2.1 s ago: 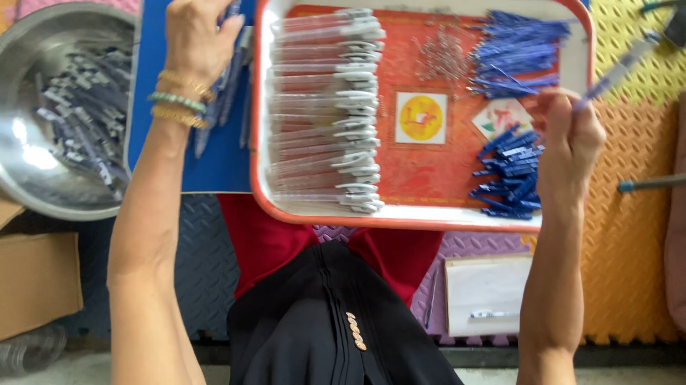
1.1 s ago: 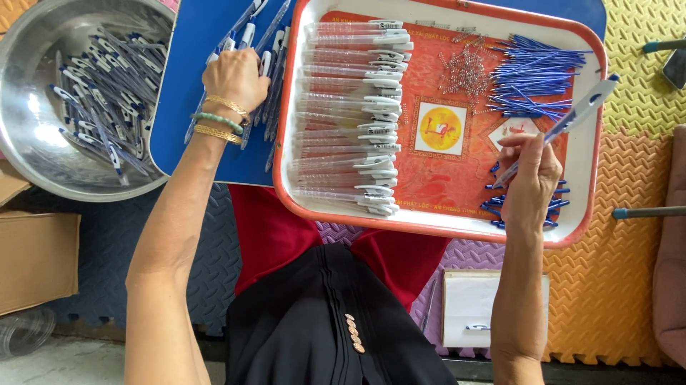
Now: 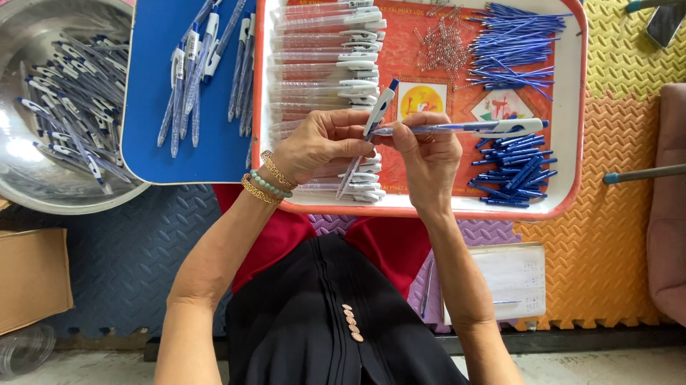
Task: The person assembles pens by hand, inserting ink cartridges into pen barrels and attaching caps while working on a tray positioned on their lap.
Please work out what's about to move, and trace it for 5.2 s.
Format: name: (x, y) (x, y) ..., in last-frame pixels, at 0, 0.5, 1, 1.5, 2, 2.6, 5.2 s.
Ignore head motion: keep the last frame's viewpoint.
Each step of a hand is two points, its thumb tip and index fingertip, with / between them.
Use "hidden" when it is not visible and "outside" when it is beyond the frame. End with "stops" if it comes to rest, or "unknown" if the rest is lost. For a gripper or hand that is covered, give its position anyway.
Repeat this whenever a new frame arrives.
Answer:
blue and white click pen: (461, 128) (463, 132) (423, 201) (486, 72) (580, 82) (629, 106) (581, 95)
clear pen with white clip: (367, 137) (370, 139) (372, 147) (390, 157) (385, 180) (407, 160) hidden
blue pen plunger: hidden hidden hidden (434, 113) (513, 99) (560, 125) hidden
blue ink refill: hidden hidden hidden hidden (458, 128) (472, 117) hidden
left hand: (377, 149)/(383, 116) (383, 152)/(388, 119) (385, 152)/(391, 125) (396, 170)/(408, 142) (391, 185)/(415, 155) (417, 169)/(454, 122) unknown
right hand: (399, 124)/(403, 121) (397, 124)/(404, 120) (383, 149)/(385, 154) (446, 94)/(432, 111) (554, 75)/(531, 85) (596, 108)/(573, 116) (542, 105)/(528, 110)

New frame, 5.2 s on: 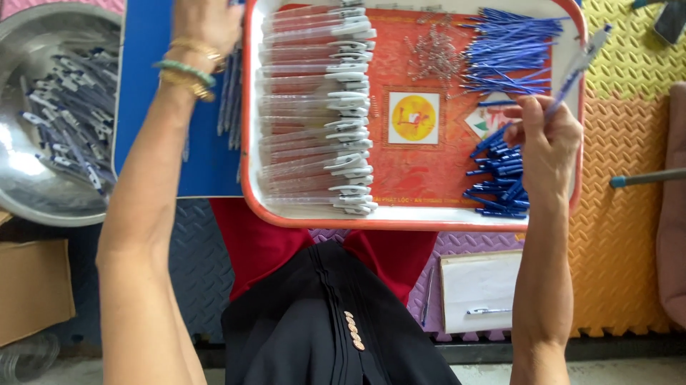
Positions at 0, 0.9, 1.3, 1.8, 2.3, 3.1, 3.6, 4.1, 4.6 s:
blue and white click pen: (568, 86) (570, 97) (526, 133) (493, 129) (488, 131) (493, 86) (549, 73) (590, 92) (609, 110)
clear pen with white clip: hidden hidden (334, 86) (384, 129) (383, 135) (396, 155) (394, 176) (396, 197) (397, 172)
blue pen plunger: hidden hidden hidden hidden hidden (439, 109) (476, 106) (522, 107) (550, 133)
blue ink refill: hidden hidden hidden hidden hidden hidden (445, 128) (465, 138) (459, 112)
right hand: (530, 97)/(518, 102) (555, 104)/(504, 114) (461, 122)/(462, 121) (429, 118)/(430, 113) (418, 121)/(421, 116) (447, 111)/(428, 103) (513, 77)/(501, 89) (570, 83)/(550, 92) (586, 110)/(573, 121)

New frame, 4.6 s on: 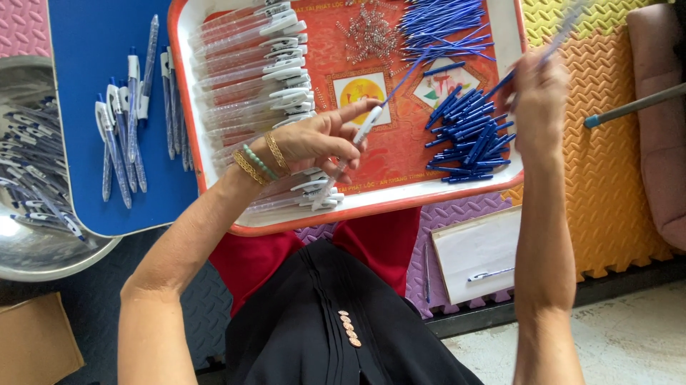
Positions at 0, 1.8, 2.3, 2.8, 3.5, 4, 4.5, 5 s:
blue and white click pen: (552, 48) (505, 21) (504, 18) (501, 38) (477, 42) (421, 76) (418, 82) (414, 87)
clear pen with white clip: (348, 155) hidden (259, 0) hidden hidden hidden hidden hidden
clear pen with white clip: (133, 104) (133, 104) (133, 104) (133, 104) (164, 47) (306, 124) (321, 122) (326, 123)
right hand: (529, 54)/(520, 67) (482, 36)/(472, 30) (474, 50)/(464, 46) (484, 50)/(463, 58) (454, 52)/(431, 76) (359, 90)/(364, 82) (353, 91)/(357, 87) (348, 97)/(351, 93)

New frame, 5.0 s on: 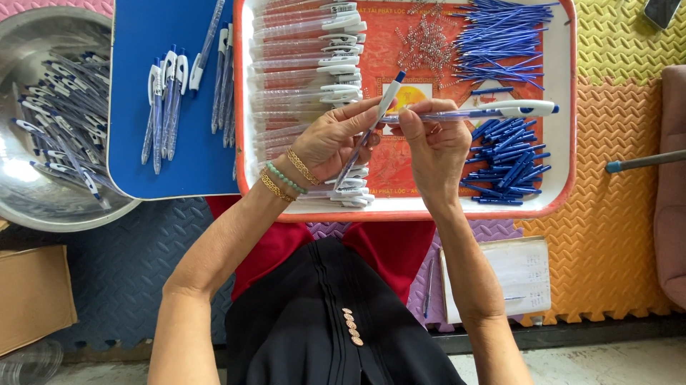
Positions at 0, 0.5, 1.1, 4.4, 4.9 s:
blue and white click pen: (469, 113) (407, 183) (482, 66) (520, 60) (499, 64)
clear pen with white clip: (369, 132) (371, 130) (386, 150) hidden hidden
left hand: (372, 111)/(383, 99) (375, 110)/(384, 100) (401, 139)/(418, 127) unknown
right hand: (401, 112)/(404, 108) (377, 135)/(378, 137) (450, 87)/(439, 102) (498, 84)/(489, 89) (480, 92)/(470, 90)

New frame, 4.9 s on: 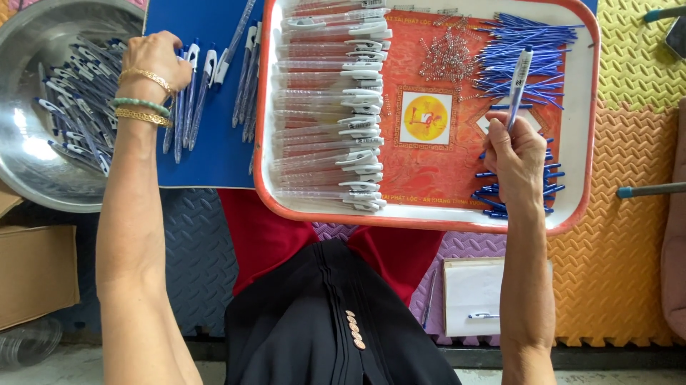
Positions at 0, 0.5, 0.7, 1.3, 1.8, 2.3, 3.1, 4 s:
blue and white click pen: (516, 96) (508, 100) (528, 104) (452, 70) (514, 98) (505, 139) (433, 212) (566, 104)
clear pen with white clip: (235, 41) (239, 18) (227, 5) (409, 150) (404, 149) (407, 147) (400, 152) (403, 212)
left hand: (181, 66)/(180, 46) (225, 43)/(224, 37) (225, 19)/(221, 13) (395, 150)/(415, 149) (402, 148)/(416, 128) (403, 151)/(420, 126) (402, 155)/(412, 132) (402, 214)/(426, 189)
right hand: (495, 121)/(485, 118) (487, 126)/(477, 123) (500, 125)/(494, 144) (432, 105)/(411, 104) (508, 107)/(464, 108) (439, 133)/(446, 129) (404, 159)/(403, 159) (548, 107)/(525, 116)

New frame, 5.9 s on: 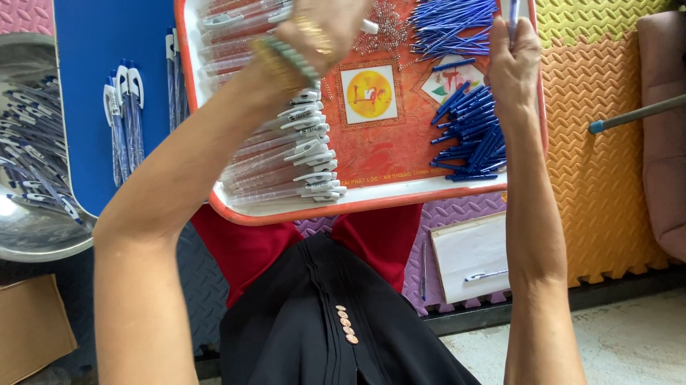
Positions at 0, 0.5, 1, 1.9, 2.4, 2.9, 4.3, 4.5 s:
blue and white click pen: (513, 16) (502, 23) (445, 35) (449, 36) (426, 46) (432, 50) (457, 53) (448, 75)
clear pen with white clip: (327, 16) (272, 14) (231, 13) (239, 6) (244, 22) stops
right hand: (500, 18)/(498, 36) (478, 33)/(474, 34) (450, 42)/(449, 26) (438, 47)/(451, 35) (414, 62)/(430, 46) (421, 69)/(438, 50) (451, 66)/(463, 55) (447, 85)/(460, 84)

